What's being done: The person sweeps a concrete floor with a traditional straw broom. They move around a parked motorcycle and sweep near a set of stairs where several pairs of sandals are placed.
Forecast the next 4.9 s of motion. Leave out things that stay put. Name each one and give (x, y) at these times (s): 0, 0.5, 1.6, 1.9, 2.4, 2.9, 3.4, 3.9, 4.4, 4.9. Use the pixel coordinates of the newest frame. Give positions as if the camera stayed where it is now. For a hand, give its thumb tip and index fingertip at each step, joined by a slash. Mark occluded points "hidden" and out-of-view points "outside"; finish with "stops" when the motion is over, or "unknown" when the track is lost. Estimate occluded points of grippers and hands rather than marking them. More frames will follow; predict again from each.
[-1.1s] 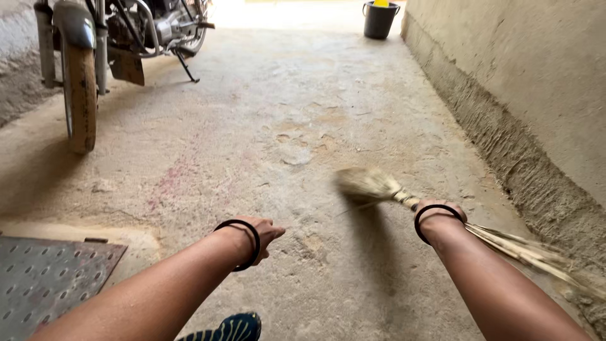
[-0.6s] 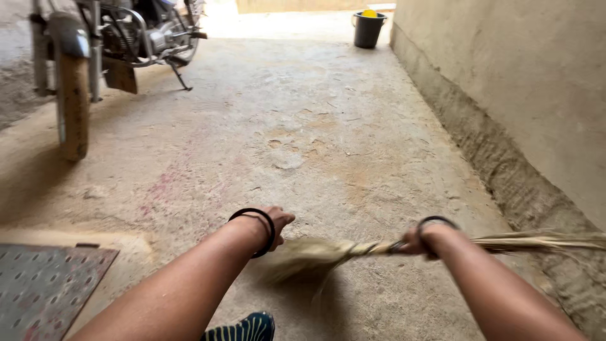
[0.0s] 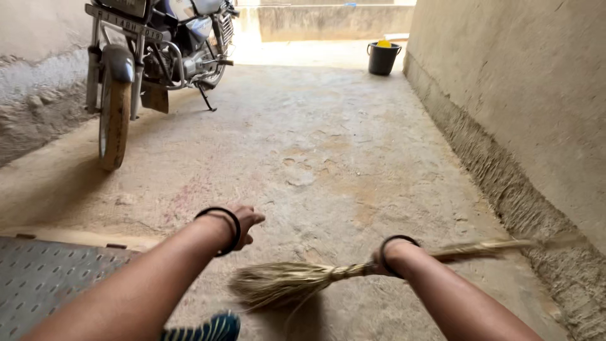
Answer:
straw broom: (348, 271) (287, 231) (185, 245) (136, 290) (127, 258) (146, 240) (16, 295) (109, 247) (106, 259) (122, 260)
left hand: (250, 243)/(264, 222) (243, 237)/(247, 222) (63, 311)/(58, 313) outside outside (48, 320)/(35, 315) (70, 283)/(73, 287) (113, 269)/(114, 269) (140, 263)/(143, 269) (156, 259)/(167, 267)
right hand: (381, 258)/(379, 254) (325, 243)/(323, 242) (223, 257)/(219, 251) (184, 283)/(173, 277) (166, 268)/(166, 263) (171, 245)/(175, 252) (85, 292)/(90, 279) (129, 262)/(135, 258) (132, 296)/(133, 268) (174, 268)/(173, 257)

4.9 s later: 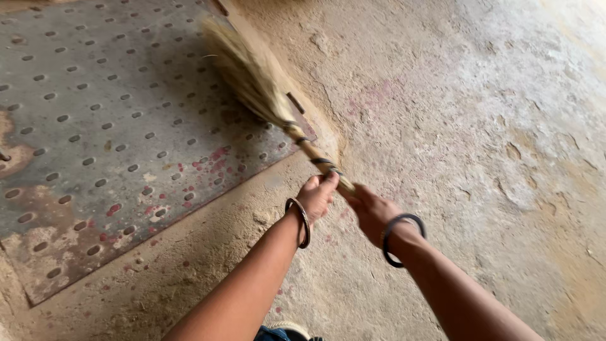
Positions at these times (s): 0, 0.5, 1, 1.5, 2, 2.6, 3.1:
straw broom: (303, 142) (363, 157) (376, 159) (362, 177) (421, 270) (420, 258) (447, 233)
left hand: (336, 175)/(332, 184) (247, 150)/(245, 144) (210, 138)/(211, 131) (217, 150)/(216, 136) (239, 162)/(239, 146) (276, 179)/(278, 163) (362, 195)/(366, 180)
right hand: (353, 209)/(354, 188) (415, 228)/(415, 220) (423, 242)/(429, 239) (443, 280)/(447, 262) (496, 330)/(505, 337) (463, 338)/outside (480, 286)/(483, 268)

